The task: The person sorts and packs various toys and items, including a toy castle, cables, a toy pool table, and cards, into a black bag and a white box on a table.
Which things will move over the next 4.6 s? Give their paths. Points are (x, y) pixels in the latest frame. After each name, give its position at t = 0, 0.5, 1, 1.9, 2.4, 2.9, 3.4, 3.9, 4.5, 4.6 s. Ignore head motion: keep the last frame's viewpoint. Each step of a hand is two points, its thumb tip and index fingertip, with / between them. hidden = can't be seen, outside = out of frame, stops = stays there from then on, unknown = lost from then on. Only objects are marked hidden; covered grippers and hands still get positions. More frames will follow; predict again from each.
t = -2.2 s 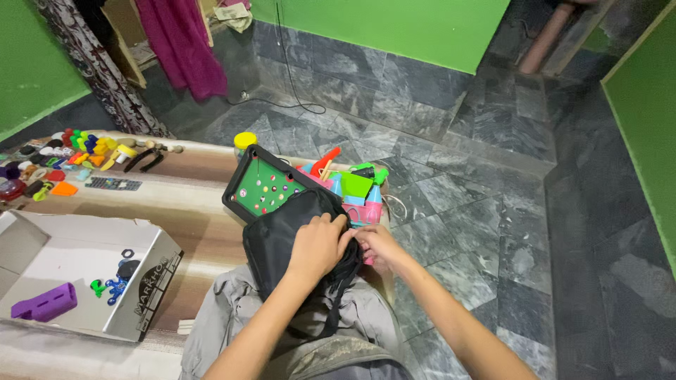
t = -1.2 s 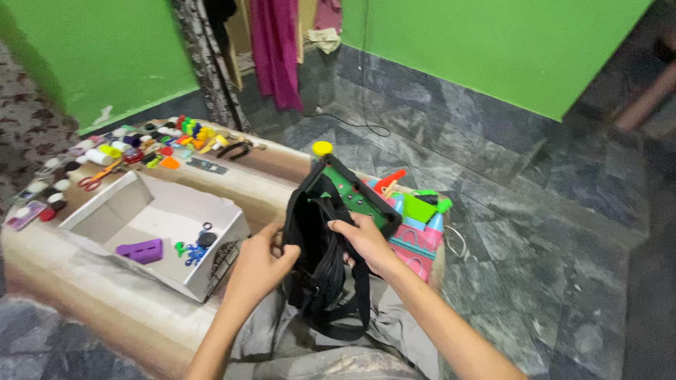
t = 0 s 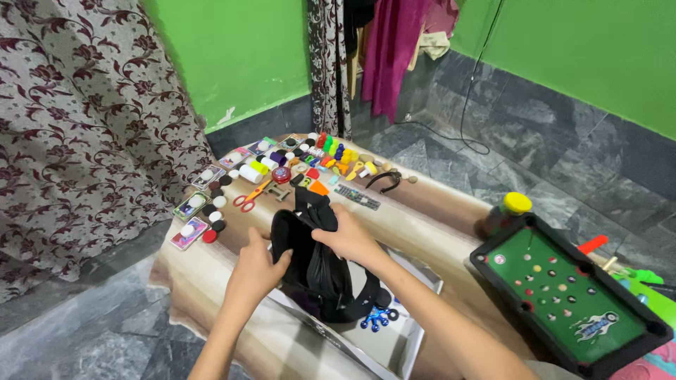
black shoulder bag: (317, 259) (310, 253) (307, 256) (310, 255) (299, 268) stops
white cardboard box: (370, 311) (370, 311) (370, 311) (340, 304) (322, 324) stops
toy pool table: (565, 296) (565, 296) (565, 296) (565, 296) (565, 296) (565, 296) (565, 296) (545, 288) stops
left hand: (290, 252)/(267, 241) (270, 253)/(260, 237) (263, 256)/(255, 246) (248, 261)/(242, 264) (229, 273)/(226, 271) (267, 249)/(257, 238) (413, 272)/(407, 255) (496, 318)/(491, 299) (494, 320)/(487, 302) (492, 319)/(485, 303)
right hand: (316, 234)/(325, 212) (342, 201)/(345, 194) (334, 201)/(335, 197) (332, 238)/(337, 231) (318, 246)/(321, 232) (352, 231)/(343, 225) (479, 266)/(470, 256) (585, 279)/(596, 260) (577, 277)/(585, 257) (580, 277)/(585, 255)

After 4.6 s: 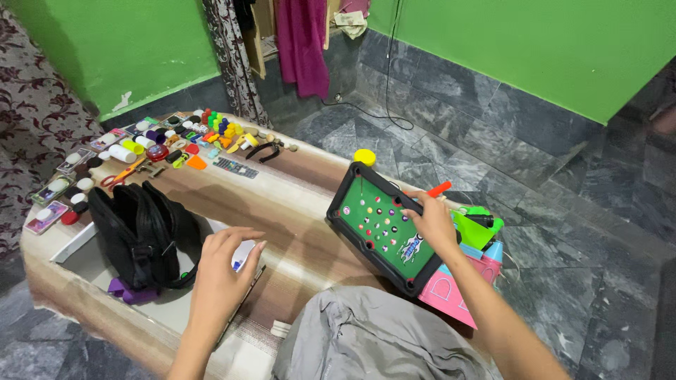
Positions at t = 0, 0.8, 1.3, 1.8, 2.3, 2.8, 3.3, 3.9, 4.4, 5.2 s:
toy pool table: (388, 228) (355, 258) (335, 325) (335, 314) stops
clear jar with yellow lid: (363, 160) (363, 160) (363, 160) (363, 160) (364, 169) (363, 173) (334, 183) (241, 220) (229, 257) (225, 247)
left hand: (260, 246)/(257, 233) (251, 259)/(247, 244) (273, 292)/(267, 277) (270, 246)/(264, 223) (264, 201)/(257, 180) (266, 202)/(259, 184) (251, 206)/(245, 185) (186, 247)/(176, 228) (171, 273)/(160, 254) (199, 282)/(184, 259)
right hand: (404, 214)/(410, 195) (384, 227)/(379, 215) (355, 284)/(351, 270) (362, 215)/(362, 209) (357, 171)/(363, 150) (355, 168)/(357, 150) (328, 171)/(330, 152) (228, 216)/(218, 190) (211, 260)/(198, 236) (230, 264)/(225, 239)

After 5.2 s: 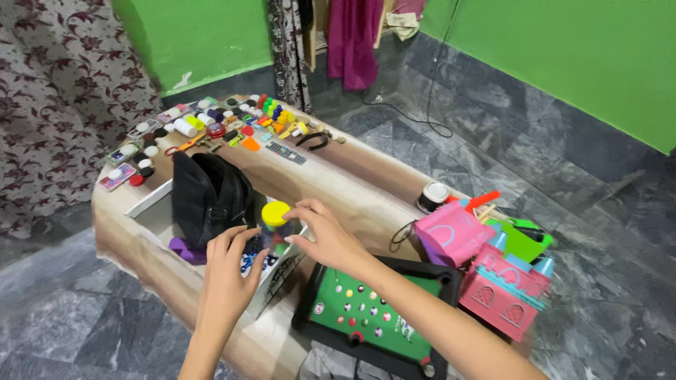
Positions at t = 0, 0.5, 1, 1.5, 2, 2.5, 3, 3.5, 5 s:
pink toy castle front with blue balcony: (505, 290) (505, 290) (505, 290) (502, 288) (549, 265) (556, 222) (554, 197) (548, 189) (486, 208)
pink toy castle back half: (452, 232) (452, 232) (452, 232) (452, 232) (448, 231) (420, 231) (419, 241) (439, 211) (435, 222)
left hand: (266, 254)/(255, 230) (368, 255)/(362, 228) (526, 297)/(518, 271) (551, 327)/(544, 306) (487, 276)/(481, 255) (459, 260)/(419, 209) (466, 263)/(424, 213) (501, 218)/(463, 198) (458, 218)/(456, 214)
right hand: (291, 241)/(288, 218) (407, 244)/(406, 224) (509, 288)/(507, 265) (494, 333)/(506, 279) (558, 315)/(556, 249) (581, 262)/(565, 209) (581, 231)/(568, 180) (580, 223)/(575, 172) (548, 229)/(541, 182)

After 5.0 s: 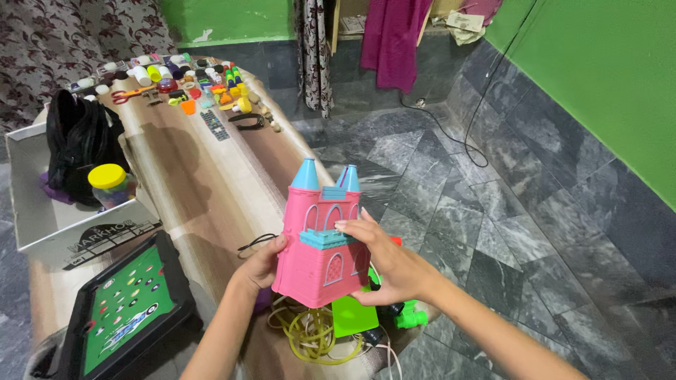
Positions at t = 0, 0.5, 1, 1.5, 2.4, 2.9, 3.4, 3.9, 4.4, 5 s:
toy pool table: (127, 304) (127, 304) (127, 304) (127, 304) (116, 301) (143, 241) (230, 159) (276, 159) (280, 166) (279, 175)
pink toy castle front with blue balcony: (322, 241) (320, 237) (309, 244) (281, 238) (278, 221) (320, 179) (349, 148) (368, 144) (356, 146) (293, 132)
left hand: (282, 238)/(314, 237) (276, 229)/(307, 227) (267, 258)/(291, 248) (189, 278)/(192, 260) (135, 348)/(120, 326) (158, 264)/(136, 248) (266, 180)/(257, 168) (311, 177)/(307, 168) (321, 197)/(318, 182) (278, 187)/(241, 182)
right hand: (353, 294)/(344, 228) (349, 295)/(336, 225) (323, 222)/(342, 168) (306, 200)/(306, 183) (301, 194)/(309, 180) (345, 151)/(353, 143) (374, 121)/(381, 117) (391, 117)/(398, 113) (378, 116)/(386, 111) (301, 113)/(320, 97)

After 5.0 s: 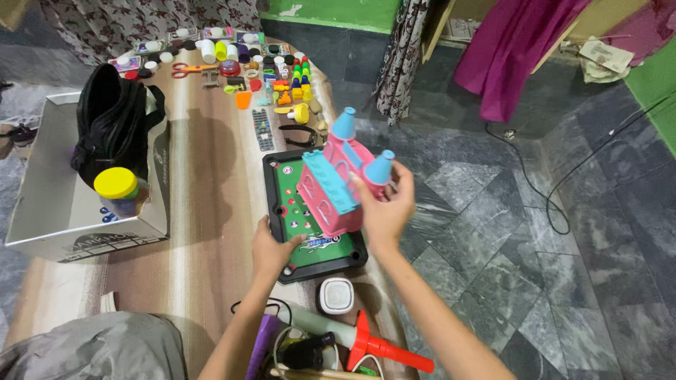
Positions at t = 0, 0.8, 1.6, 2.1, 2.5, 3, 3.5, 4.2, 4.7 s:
pink toy castle front with blue balcony: (340, 182) (315, 178) (315, 178) (310, 178) stops
bundle of yellow and white cables: (306, 357) (306, 357) (306, 357) (306, 357) (306, 357) (306, 357) (315, 368) (306, 369) (304, 372)
flat green card: outside outside outside outside outside outside outside (344, 378) (341, 375)
left hand: (304, 237)/(265, 216) (308, 238)/(273, 216) (303, 236)/(273, 209) (289, 298)/(273, 262) (263, 363)/(262, 328) outside/(265, 374) outside outside outside
right hand: (354, 178)/(387, 162) (312, 185)/(344, 172) (332, 208)/(373, 184) (356, 272)/(362, 260) (350, 363)/(353, 348) outside outside outside outside

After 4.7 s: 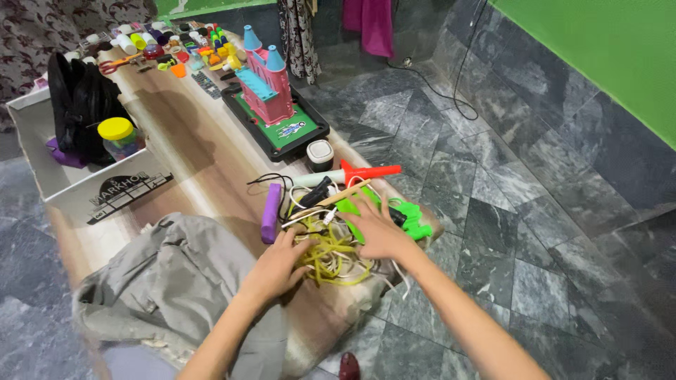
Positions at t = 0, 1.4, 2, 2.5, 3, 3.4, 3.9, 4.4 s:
bundle of yellow and white cables: (331, 253) (323, 251) (259, 235) (209, 259) (211, 262) (233, 247) (253, 227) (226, 203)
flat green card: (354, 214) (347, 220) (339, 219) (354, 222) stops
wooden toy cue sticks: (333, 198) (333, 198) (333, 198) (317, 195) (300, 200) (289, 190) (272, 173) (247, 149)
left hand: (308, 271)/(315, 241) (296, 248)/(293, 229) (221, 227)/(227, 217) (158, 259)/(152, 252) (140, 258)/(138, 253) (160, 244)/(158, 239) (186, 210)/(201, 178) (188, 160)/(200, 158)
right hand: (361, 250)/(340, 213) (324, 235)/(331, 202) (331, 238)/(328, 216) (293, 222)/(299, 201) (284, 199)/(287, 191) (237, 189)/(243, 186) (192, 187)/(188, 178) (177, 232)/(200, 129)

